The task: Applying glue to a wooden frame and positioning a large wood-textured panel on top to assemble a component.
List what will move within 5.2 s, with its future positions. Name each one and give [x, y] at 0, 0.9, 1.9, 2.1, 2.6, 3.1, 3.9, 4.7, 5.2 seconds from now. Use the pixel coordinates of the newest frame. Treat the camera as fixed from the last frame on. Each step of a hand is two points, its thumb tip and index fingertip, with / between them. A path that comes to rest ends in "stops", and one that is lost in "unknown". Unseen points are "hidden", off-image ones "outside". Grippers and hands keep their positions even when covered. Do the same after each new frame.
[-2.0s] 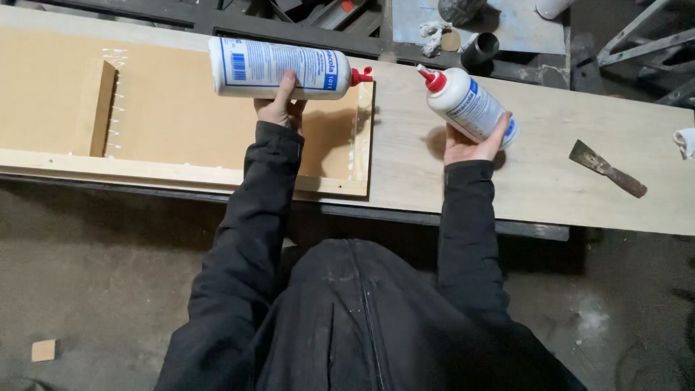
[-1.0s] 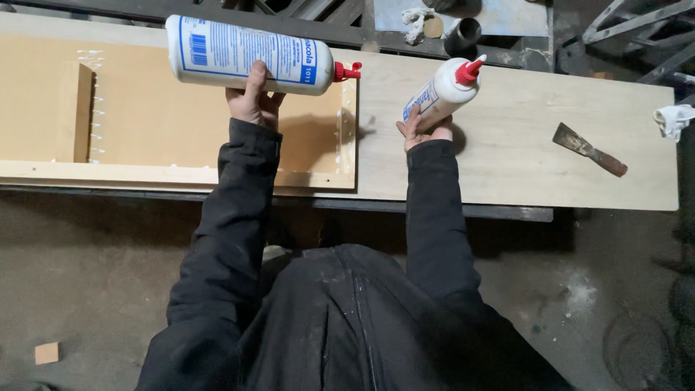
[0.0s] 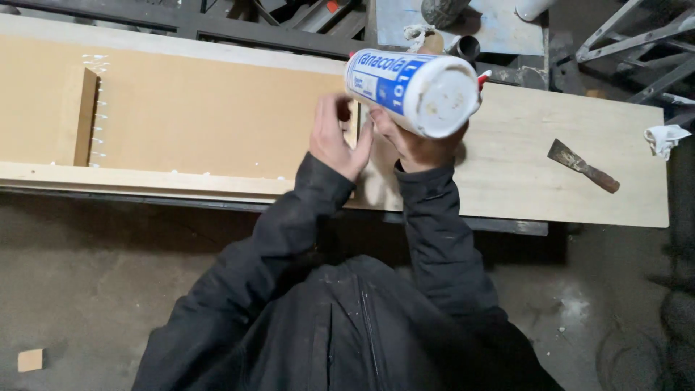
white glue bottle with tethered red cap: [408, 88] [585, 12] [398, 54] [400, 59] [394, 82] [395, 123] [425, 132] [399, 121] [391, 117]
tall white glue bottle with blue label: [392, 117] [315, 130] [84, 130] [78, 127] [81, 131] [72, 128] [19, 126] outside outside
glue-streaked red nozzle cap: [483, 78] [272, 41] outside outside outside outside outside outside outside
left hand: [372, 124]/[353, 98] [327, 110]/[305, 95] [65, 140]/[90, 82] [55, 137]/[84, 83] [55, 139]/[85, 87] [51, 139]/[74, 84] [15, 170]/[8, 91] [12, 181]/outside [36, 209]/[30, 161]
right hand: [369, 115]/[426, 59] [639, 123]/[662, 62] [383, 63]/[444, 37] [384, 68]/[449, 46] [384, 87]/[442, 71] [381, 131]/[448, 117] [416, 137]/[486, 139] [390, 120]/[449, 105] [383, 117]/[441, 97]

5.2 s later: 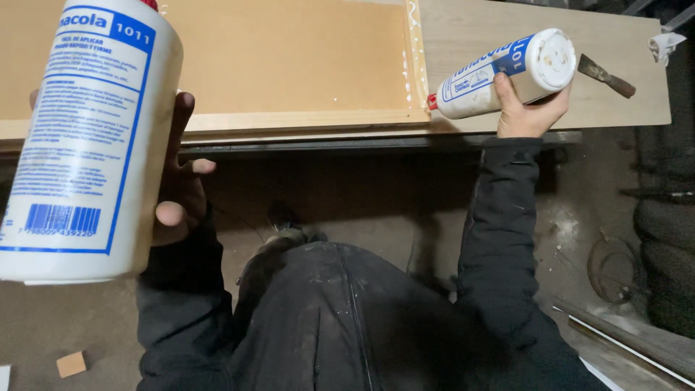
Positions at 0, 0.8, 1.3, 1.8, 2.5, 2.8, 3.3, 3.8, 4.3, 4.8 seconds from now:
white glue bottle with tethered red cap: [504, 76] [494, 70] [487, 81] [467, 93] [433, 83] [448, 94] [465, 114] [389, 85] [365, 54] [365, 54]
tall white glue bottle with blue label: [91, 139] [43, 174] [7, 176] outside outside outside [60, 95] [78, 96] [112, 107] [343, 92]
glue-streaked red nozzle cap: [149, 4] [87, 24] [46, 9] [31, 8] outside [51, 14] [168, 5] [188, 27] [205, 26] [364, 86]
left hand: [162, 211]/[141, 161] [112, 233]/[87, 145] [85, 248]/[58, 138] [55, 253]/[37, 131] outside outside outside/[44, 61] [81, 160]/[102, 54] [124, 161]/[110, 61] [327, 170]/[304, 38]
right hand: [498, 77]/[560, 52] [485, 70]/[533, 41] [477, 84]/[520, 55] [454, 90]/[495, 63] [424, 78]/[463, 52] [447, 95]/[504, 87] [487, 120]/[491, 114] [409, 87]/[430, 76] [354, 104]/[378, 77] [326, 112]/[357, 39]

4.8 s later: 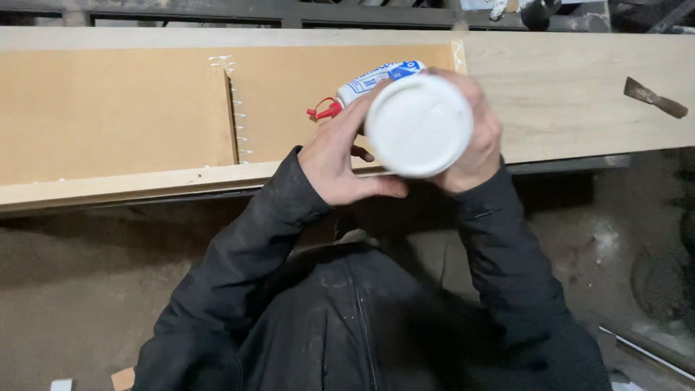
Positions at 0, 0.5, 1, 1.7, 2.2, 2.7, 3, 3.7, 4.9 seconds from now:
tall white glue bottle with blue label: [418, 124] [581, 90] [573, 82] [571, 92] [589, 89] [600, 109] [542, 144] [456, 164] [405, 193]
glue-streaked red nozzle cap: [420, 110] [488, 133] hidden hidden [499, 119] [487, 113] [452, 113] [389, 138] [367, 135]
left hand: [403, 198]/[387, 77] [270, 227]/[265, 216] [232, 275]/[224, 287] [239, 255]/[228, 258] [243, 254]/[225, 258] [346, 228]/[346, 218] [407, 178]/[418, 164] [393, 155]/[395, 128] [363, 153]/[377, 124]
right hand: [393, 140]/[434, 75] [540, 102]/[584, 83] [534, 93]/[582, 72] [540, 98]/[599, 86] [559, 90]/[607, 77] [596, 110]/[632, 106] [571, 150]/[560, 127] [522, 198]/[486, 159] [412, 243]/[439, 189]

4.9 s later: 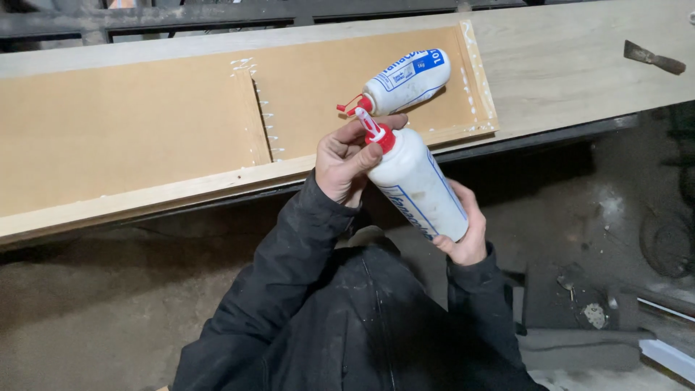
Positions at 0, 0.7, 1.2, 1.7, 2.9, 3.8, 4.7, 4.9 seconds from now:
tall white glue bottle with blue label: [418, 187] [423, 180] [406, 188] [420, 177] [463, 216] [486, 161] [417, 168] [437, 181]
glue-streaked red nozzle cap: [377, 134] [361, 123] [372, 127] [376, 123] [390, 189] [316, 108] [326, 97] [326, 97]
left hand: [377, 150]/[388, 121] [367, 139]/[376, 108] [378, 147]/[383, 113] [389, 143]/[380, 115] [380, 211]/[403, 180] [320, 116]/[311, 106] [395, 168]/[387, 130] [412, 181]/[402, 147]
right hand: [427, 237]/[450, 182] [496, 235]/[433, 200] [408, 241]/[442, 187] [409, 200]/[470, 193] [425, 188]/[503, 193] [452, 203]/[496, 182] [437, 216]/[489, 169] [457, 229]/[446, 176]

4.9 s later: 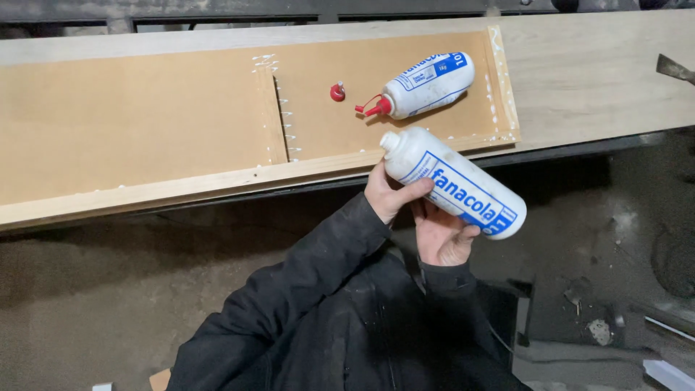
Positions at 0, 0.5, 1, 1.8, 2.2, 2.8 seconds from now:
tall white glue bottle with blue label: [454, 182] [489, 119] [354, 35] [338, 34] [335, 26] [343, 26]
left hand: [428, 182]/[419, 146] [385, 228]/[387, 220] [278, 234]/[284, 226] [211, 227]/[219, 219] stops
right hand: [473, 232]/[461, 177] [485, 141]/[504, 108] [355, 41]/[363, 29] [332, 27]/[350, 31] [324, 22]/[349, 20] [336, 20]/[355, 23]

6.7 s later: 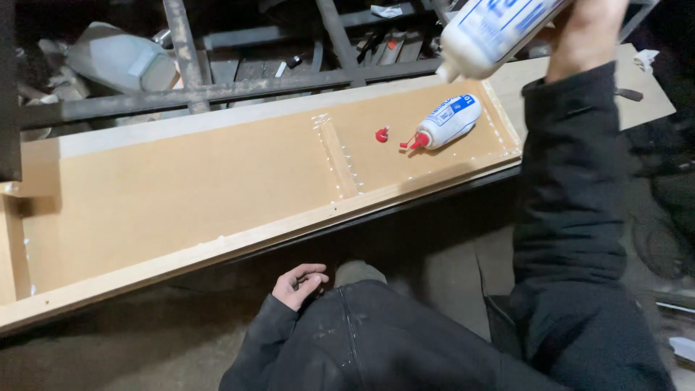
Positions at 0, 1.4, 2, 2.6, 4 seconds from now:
tall white glue bottle with blue label: [502, 24] [393, 84] [390, 88] [452, 46] [442, 105]
left hand: [318, 277]/[323, 268] [327, 273]/[330, 265] [320, 244]/[302, 217] [317, 244]/[302, 216] [309, 242]/[305, 220]
right hand: outside [384, 92]/[399, 83] [384, 93]/[402, 83] [427, 70]/[460, 44] [419, 123]/[444, 100]

